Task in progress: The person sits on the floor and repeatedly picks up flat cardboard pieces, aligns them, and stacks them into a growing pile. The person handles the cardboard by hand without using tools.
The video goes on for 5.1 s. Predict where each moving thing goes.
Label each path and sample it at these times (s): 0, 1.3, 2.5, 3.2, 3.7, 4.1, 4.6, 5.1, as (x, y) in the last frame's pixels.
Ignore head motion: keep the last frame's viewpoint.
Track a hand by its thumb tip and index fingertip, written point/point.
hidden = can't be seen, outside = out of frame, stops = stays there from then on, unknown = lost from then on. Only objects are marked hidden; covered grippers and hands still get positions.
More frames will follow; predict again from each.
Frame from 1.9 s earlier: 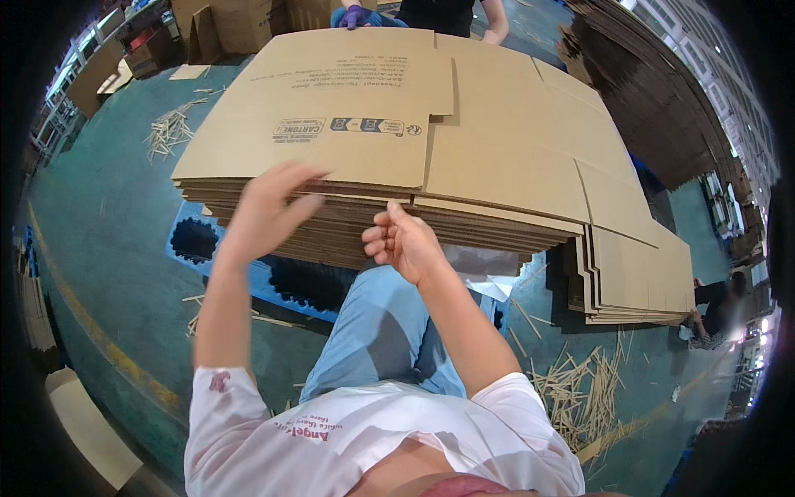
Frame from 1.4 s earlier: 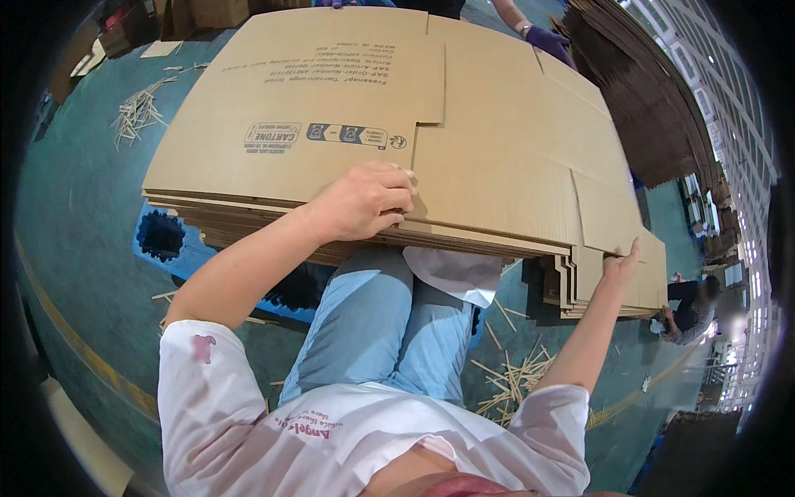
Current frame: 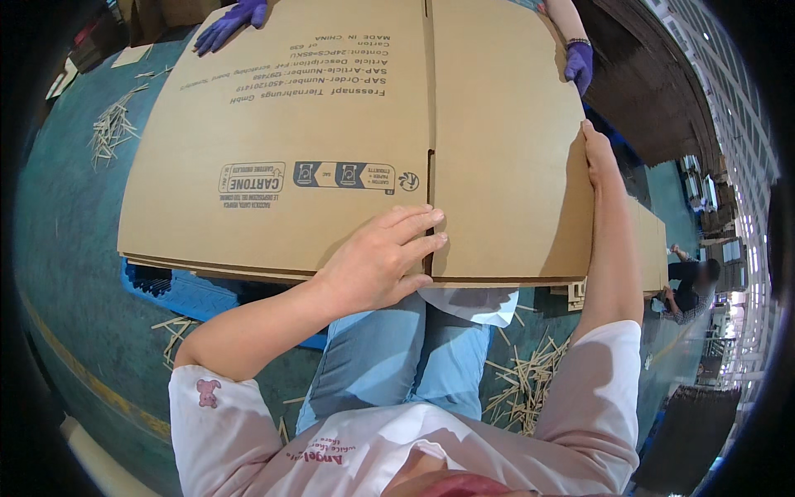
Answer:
printed flat cardboard box blank: (373, 130) (404, 110) stops
printed flat cardboard box blank: (648, 248) (619, 270) (631, 253) (641, 310) (593, 295) (651, 308) (667, 396) (546, 383)
left hand: (421, 280)/(441, 241) (366, 244)/(391, 206) (355, 269)/(379, 229) (393, 251)/(413, 216) (388, 256)/(410, 219) (401, 253)/(418, 218) (427, 254)/(428, 225) (420, 264)/(410, 227)
right hand: (584, 122)/(571, 133) (560, 309)/(567, 306) (584, 292)/(581, 294) (682, 351)/(688, 317) (543, 321)/(533, 317) (616, 323)/(618, 312) (418, 402)/(414, 352) (511, 364)/(555, 364)

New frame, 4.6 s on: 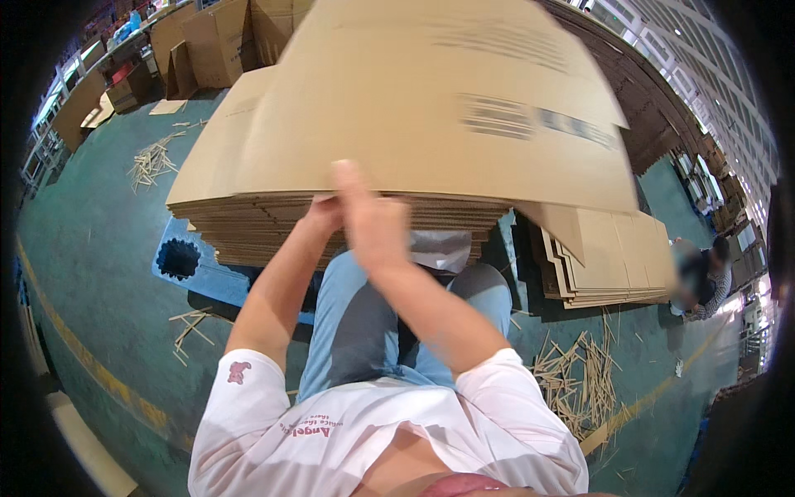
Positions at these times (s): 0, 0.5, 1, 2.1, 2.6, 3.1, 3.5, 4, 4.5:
printed flat cardboard box blank: (435, 106) (378, 138) (363, 125) (348, 126) (339, 122) (339, 138) (350, 147) (346, 149) (348, 120)
left hand: (365, 187)/(363, 168) (358, 190)/(352, 170) (353, 268)/(357, 253) (361, 197)/(368, 174) (362, 195)/(365, 167) (223, 138)/(211, 144) (187, 136)/(188, 149) (189, 131)/(176, 146) (258, 123)/(255, 122)
right hand: (323, 200)/(327, 183) (427, 243)/(445, 213) (341, 203)/(334, 188) (603, 172)/(606, 169) (443, 180)/(420, 158) (463, 111)/(484, 109) (490, 92)/(491, 105) (477, 108)/(494, 116) (440, 113)/(453, 106)

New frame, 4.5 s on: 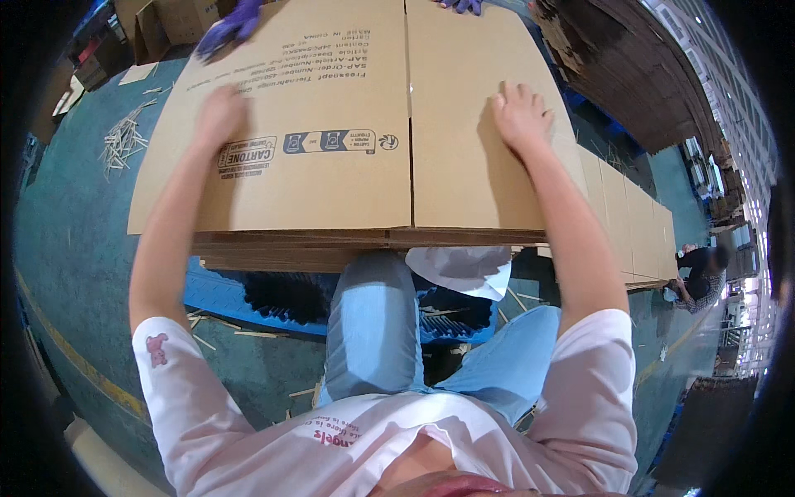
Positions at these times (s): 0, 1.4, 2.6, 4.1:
printed flat cardboard box blank: (627, 217) (627, 217) (615, 225) (605, 317)
left hand: (240, 98)/(236, 94) (213, 211)/(187, 212) (319, 278)/(315, 265) (568, 408)/(592, 366)
right hand: (494, 96)/(508, 86) (447, 161)/(455, 143) (559, 248)/(564, 242) (559, 368)/(553, 354)

